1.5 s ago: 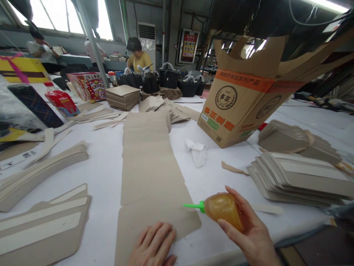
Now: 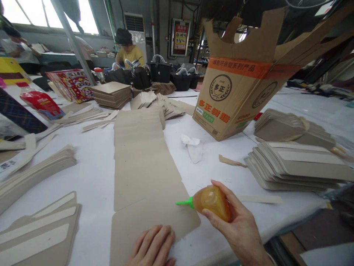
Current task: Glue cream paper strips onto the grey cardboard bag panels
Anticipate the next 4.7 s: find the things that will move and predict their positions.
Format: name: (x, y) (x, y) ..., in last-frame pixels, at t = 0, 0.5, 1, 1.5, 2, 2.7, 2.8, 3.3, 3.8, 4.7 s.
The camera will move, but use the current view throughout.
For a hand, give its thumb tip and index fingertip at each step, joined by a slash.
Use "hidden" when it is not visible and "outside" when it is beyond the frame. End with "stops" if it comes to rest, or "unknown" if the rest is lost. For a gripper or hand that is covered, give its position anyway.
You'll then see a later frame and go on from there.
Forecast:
amber glue bottle with green nozzle: (210, 202) (210, 204) (216, 203) (205, 196) (185, 212) (157, 224) (159, 222) (151, 226) (179, 186) (145, 175)
right hand: (206, 209)/(212, 183) (206, 208)/(211, 183) (212, 210)/(217, 184) (209, 196)/(211, 180) (186, 212)/(190, 190) (151, 233)/(165, 198) (154, 232)/(168, 197) (147, 231)/(161, 200) (183, 183)/(182, 173) (139, 177)/(152, 161)

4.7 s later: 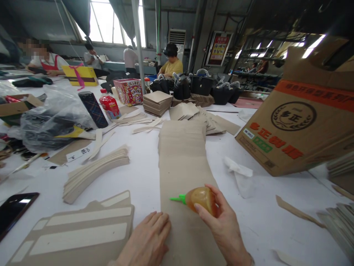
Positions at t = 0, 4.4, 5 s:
amber glue bottle with green nozzle: (200, 200) (231, 171) (194, 170)
left hand: (166, 246)/(174, 228) (152, 191)/(168, 184) (153, 195)/(169, 185)
right hand: (198, 202)/(205, 186) (237, 168)/(233, 166) (192, 172)/(198, 160)

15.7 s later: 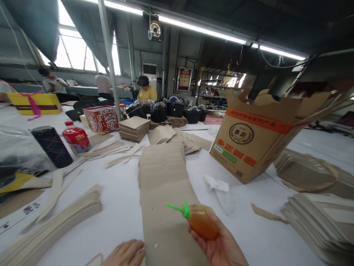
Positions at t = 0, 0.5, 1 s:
amber glue bottle with green nozzle: (202, 220) (207, 193) (204, 194)
right hand: (208, 211)/(202, 209) (208, 189)/(213, 190) (203, 190)/(211, 190)

